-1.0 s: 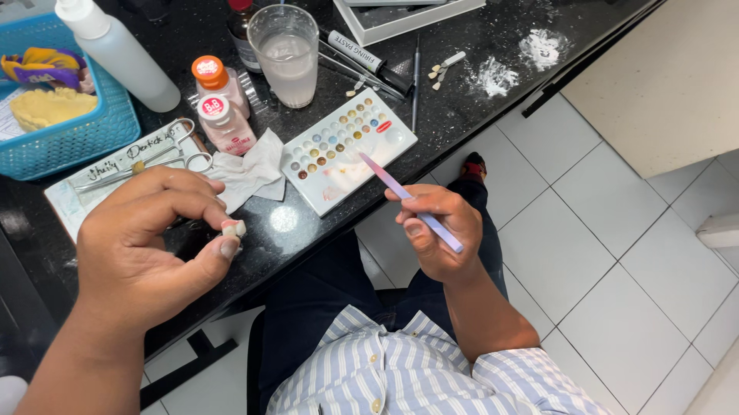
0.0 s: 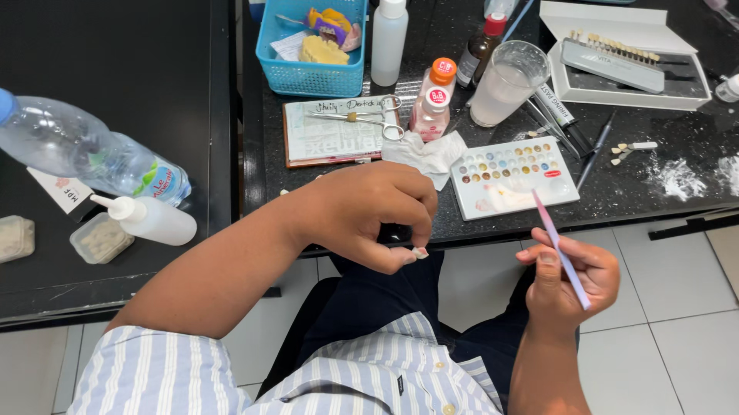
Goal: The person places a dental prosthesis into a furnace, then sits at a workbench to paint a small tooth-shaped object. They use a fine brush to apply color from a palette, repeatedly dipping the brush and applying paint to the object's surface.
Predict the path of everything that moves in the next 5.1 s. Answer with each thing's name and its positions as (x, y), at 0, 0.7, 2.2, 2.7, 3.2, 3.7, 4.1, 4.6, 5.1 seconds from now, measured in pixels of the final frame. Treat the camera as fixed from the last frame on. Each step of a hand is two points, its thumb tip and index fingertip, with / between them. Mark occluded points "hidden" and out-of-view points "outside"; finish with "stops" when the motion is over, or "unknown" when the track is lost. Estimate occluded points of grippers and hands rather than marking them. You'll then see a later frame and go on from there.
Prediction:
small white dental prosthesis: (420, 252) (417, 259) hidden hidden hidden (476, 133) (469, 148) stops
pink and lavender fine brush: (560, 249) (579, 256) hidden hidden hidden (563, 192) (537, 192) (536, 196) (636, 180)
right hand: (552, 249)/(566, 243) (573, 251)/(581, 251) unknown

